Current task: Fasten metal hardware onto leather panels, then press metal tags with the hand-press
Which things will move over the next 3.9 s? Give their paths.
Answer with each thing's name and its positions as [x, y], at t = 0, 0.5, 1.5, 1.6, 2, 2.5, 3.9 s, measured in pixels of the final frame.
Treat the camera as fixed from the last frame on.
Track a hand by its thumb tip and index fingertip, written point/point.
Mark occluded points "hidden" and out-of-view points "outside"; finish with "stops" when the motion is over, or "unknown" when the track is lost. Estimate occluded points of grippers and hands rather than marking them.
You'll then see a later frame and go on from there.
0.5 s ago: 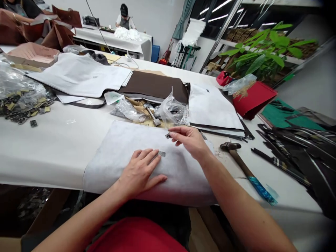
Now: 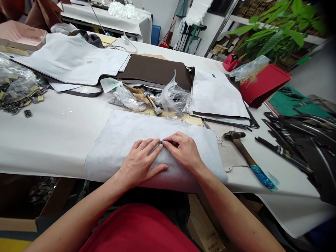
steel punch tool: [155, 106] [155, 106] [161, 117] [177, 118] [172, 135] [168, 135] [167, 131]
left hand: [166, 166]/[164, 145] [167, 165]/[163, 145] [167, 165]/[164, 146] [167, 165]/[164, 146] [166, 164]/[164, 145] [161, 154]/[161, 144] [166, 144]/[161, 147]
right hand: [164, 141]/[162, 141] [154, 112]/[158, 107] [167, 127]/[165, 119] [173, 134]/[169, 122] [166, 141]/[162, 137] [163, 143]/[160, 138] unknown

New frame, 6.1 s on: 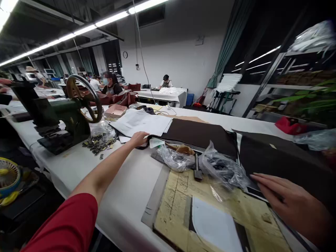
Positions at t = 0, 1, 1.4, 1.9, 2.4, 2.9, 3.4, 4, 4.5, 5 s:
brown leather panel with white backing: [141, 124] [224, 215] outside outside stops
small silver backing plate: hidden hidden hidden hidden [175, 150] [217, 220] [217, 245] [218, 244] [217, 243] [217, 241]
left hand: [147, 139]/[149, 135] [161, 245]/[181, 238] outside/[224, 240] outside/[222, 241] outside/[215, 245] outside/[218, 250] outside/[217, 248] outside/[216, 246] outside/[216, 246] outside/[215, 244]

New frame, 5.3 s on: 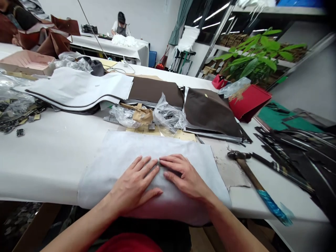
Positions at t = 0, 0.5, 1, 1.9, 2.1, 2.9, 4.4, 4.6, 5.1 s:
wooden-handled hammer with blue tape: [255, 182] [255, 182] [255, 182] [255, 182] [255, 182] [255, 182] [255, 182] [255, 182] [252, 175]
steel punch tool: [152, 126] [152, 126] [152, 126] [152, 126] [152, 126] [151, 122] [164, 153] [164, 153] [163, 150]
small black hardware tab: hidden hidden [169, 114] [161, 162] [158, 160] [160, 163] stops
left hand: [160, 188]/[161, 166] [162, 188]/[162, 167] [161, 189]/[162, 168] [161, 188]/[162, 166] [161, 188]/[161, 166] [161, 187]/[161, 166] [158, 180]/[160, 167] [159, 166]/[160, 156] [163, 164]/[158, 165]
right hand: [164, 170]/[158, 159] [169, 116]/[168, 116] [171, 112]/[172, 112] [162, 163]/[159, 157] [163, 164]/[159, 161] [147, 124]/[152, 121] [159, 164]/[154, 159] [173, 161]/[170, 148] [246, 168]/[248, 165]

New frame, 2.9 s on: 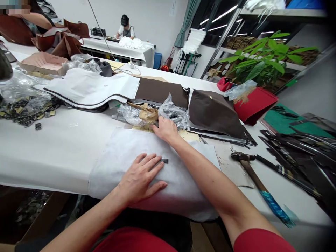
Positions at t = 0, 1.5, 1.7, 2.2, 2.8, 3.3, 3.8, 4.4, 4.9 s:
wooden-handled hammer with blue tape: [258, 183] [258, 183] [258, 183] [254, 178] [237, 177] [209, 175] [254, 177] [255, 173] [255, 173]
steel punch tool: [156, 123] [169, 152] [169, 153] [168, 150] [169, 150] [166, 151] [158, 125] hidden hidden
brown leather panel with white backing: [158, 172] [158, 172] [158, 172] [158, 172] [158, 172] [158, 172] [158, 172] [232, 108] [215, 110]
left hand: [166, 183]/[166, 165] [163, 177]/[164, 165] [165, 164]/[165, 155] [168, 162]/[163, 163] [168, 162]/[162, 164] [167, 160]/[162, 161] [169, 138]/[165, 134] [227, 49]/[222, 55] [199, 108]/[199, 103]
right hand: [153, 125]/[157, 122] [164, 162]/[160, 157] [177, 160]/[175, 148] [249, 171]/[251, 169] unknown

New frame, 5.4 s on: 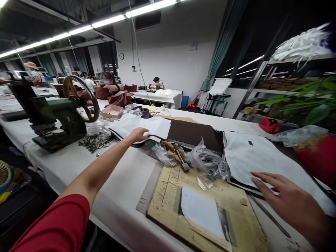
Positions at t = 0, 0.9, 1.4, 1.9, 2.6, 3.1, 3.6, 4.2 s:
brown leather panel with white backing: [142, 127] [201, 199] [196, 243] [192, 229] stops
left hand: [147, 136]/[149, 132] [156, 228]/[174, 220] outside/[207, 225] outside/[207, 224] outside/[205, 223] outside/[210, 230] [200, 243]/[201, 223] outside/[199, 226]
right hand: [247, 180]/[244, 174] outside outside [166, 149]/[167, 148] [165, 149]/[164, 148] [165, 150]/[164, 150] [169, 144]/[168, 145] [204, 212]/[197, 217]

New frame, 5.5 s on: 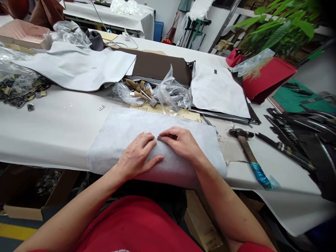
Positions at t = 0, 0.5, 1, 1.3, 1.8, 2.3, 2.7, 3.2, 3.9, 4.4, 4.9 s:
steel punch tool: [149, 97] [149, 97] [149, 97] [149, 97] [149, 97] [149, 97] [149, 97] [149, 97] [149, 98] [173, 114] [167, 131]
small black hardware tab: hidden hidden hidden hidden hidden hidden [184, 90] [160, 138] [162, 139] [162, 139] hidden
right hand: [164, 138]/[159, 136] [164, 138]/[159, 137] [166, 139]/[163, 135] [166, 148]/[164, 138] [165, 148]/[164, 137] [172, 97]/[174, 97] [181, 89]/[181, 91] [167, 143]/[160, 140] [152, 106]/[154, 101] [166, 119]/[162, 119] [163, 139]/[161, 136]

